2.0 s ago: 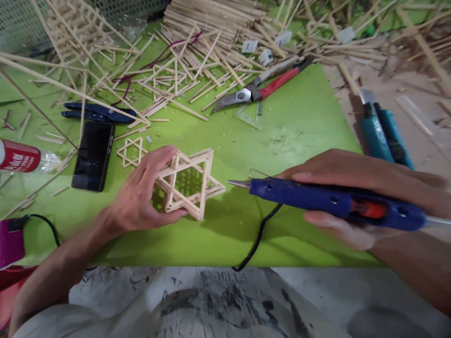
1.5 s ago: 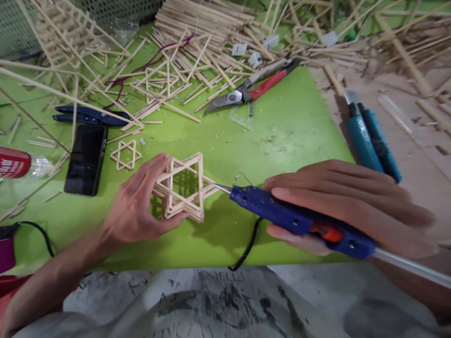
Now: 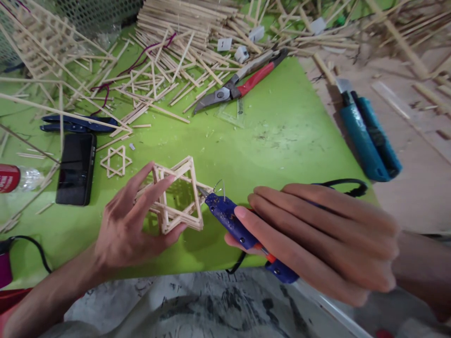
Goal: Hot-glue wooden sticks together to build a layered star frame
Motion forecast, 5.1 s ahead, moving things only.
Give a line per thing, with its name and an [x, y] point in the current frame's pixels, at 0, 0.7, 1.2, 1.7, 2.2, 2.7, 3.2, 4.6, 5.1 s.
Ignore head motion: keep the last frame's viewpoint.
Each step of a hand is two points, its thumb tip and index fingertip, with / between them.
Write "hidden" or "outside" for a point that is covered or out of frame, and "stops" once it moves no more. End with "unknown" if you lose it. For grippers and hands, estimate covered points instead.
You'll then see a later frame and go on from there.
blue hot glue gun: [245, 236] [251, 234] [256, 234] [260, 233] [278, 231] [286, 203] [296, 167] [243, 160] [242, 160]
layered wooden stick star frame: [179, 194] [179, 194] [179, 195] [179, 195] [180, 196] [175, 192] [166, 190] [171, 180] [172, 180]
left hand: [177, 215]/[172, 180] [176, 215]/[175, 179] [176, 216]/[177, 180] [176, 216]/[175, 179] [176, 218]/[175, 182] [170, 215]/[168, 183] [164, 215]/[156, 189] [159, 193]/[158, 164] [161, 194]/[158, 163]
right hand: [231, 232]/[235, 217] [234, 233]/[238, 212] [238, 230]/[242, 213] [239, 225]/[245, 217] [247, 229]/[239, 209] unknown

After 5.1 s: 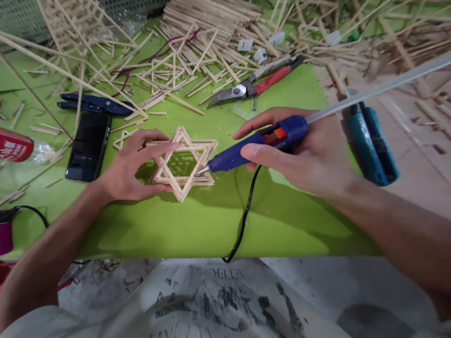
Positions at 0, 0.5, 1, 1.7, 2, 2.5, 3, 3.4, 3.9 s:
blue hot glue gun: [259, 144] [257, 147] [263, 158] [257, 171] [255, 172] [258, 173] [260, 169] [260, 168] [255, 172]
left hand: [171, 176]/[171, 147] [171, 182]/[175, 147] [172, 188]/[175, 147] stops
right hand: [230, 151]/[238, 143] [229, 155]/[236, 146] [230, 173]/[238, 151] [225, 188]/[236, 158] [226, 187]/[235, 160] [227, 188]/[235, 165] [226, 189]/[235, 162] [225, 192]/[237, 160] [227, 188]/[232, 162]

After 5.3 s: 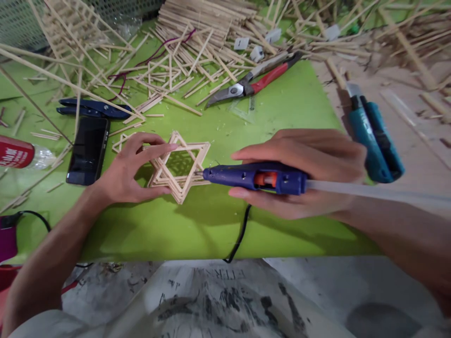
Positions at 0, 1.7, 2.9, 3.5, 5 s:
blue hot glue gun: [253, 177] hidden [281, 145] [284, 141] [314, 141]
left hand: [172, 188]/[174, 148] [170, 187]/[172, 143] [176, 185]/[170, 136] [176, 210]/[168, 138] [171, 194]/[169, 154]

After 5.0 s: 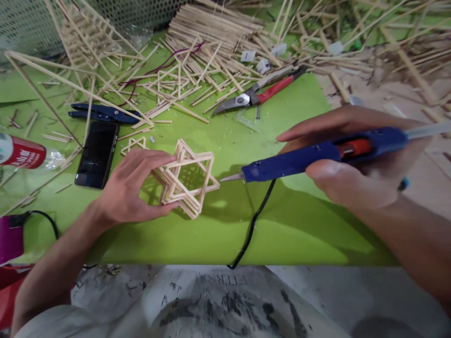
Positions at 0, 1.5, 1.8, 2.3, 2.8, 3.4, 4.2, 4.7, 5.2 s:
blue hot glue gun: [324, 155] [302, 173] [302, 172] [288, 186] [273, 198] [259, 209] [254, 212] [251, 215] [247, 217]
left hand: [178, 198]/[179, 160] [179, 199]/[172, 160] [179, 197]/[174, 159] [178, 195]/[173, 159] [180, 197]/[166, 160] stops
right hand: [297, 165]/[277, 141] [262, 180]/[267, 160] [260, 184]/[269, 158] [247, 200]/[259, 162] unknown

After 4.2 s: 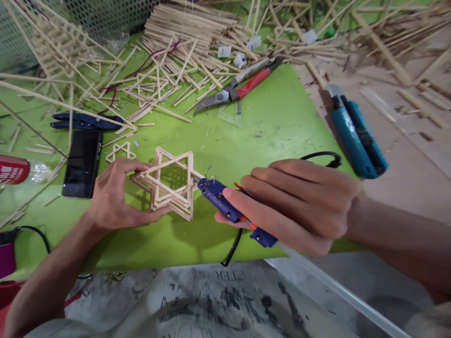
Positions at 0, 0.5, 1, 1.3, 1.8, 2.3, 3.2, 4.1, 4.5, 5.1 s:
blue hot glue gun: [234, 210] [231, 213] [227, 217] [228, 217] [232, 216] [236, 210] [235, 208] [243, 210] [247, 202] [250, 182]
right hand: [222, 212]/[226, 194] [221, 210]/[226, 197] [222, 214]/[227, 202] [219, 212]/[230, 201] [223, 214]/[227, 199] [220, 215]/[228, 191] [223, 216]/[232, 198] [225, 216]/[234, 195] [230, 207]/[234, 183] [225, 189]/[236, 175]

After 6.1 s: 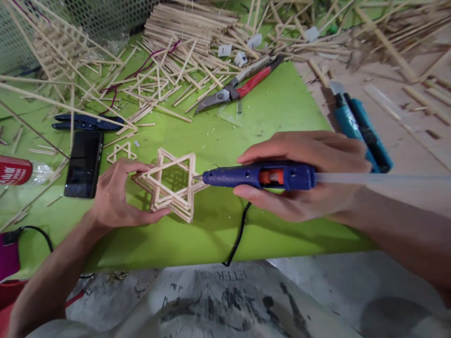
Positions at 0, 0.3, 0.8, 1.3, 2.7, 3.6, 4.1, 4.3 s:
blue hot glue gun: [256, 177] [249, 176] [248, 176] [247, 176] [260, 168] [251, 157] [248, 160] [247, 161]
right hand: [228, 185]/[238, 172] [227, 183]/[239, 167] [226, 188]/[240, 168] [226, 187]/[239, 171] [232, 176]/[244, 163] [221, 166]/[240, 158] [223, 170]/[242, 162] [221, 173]/[250, 165]

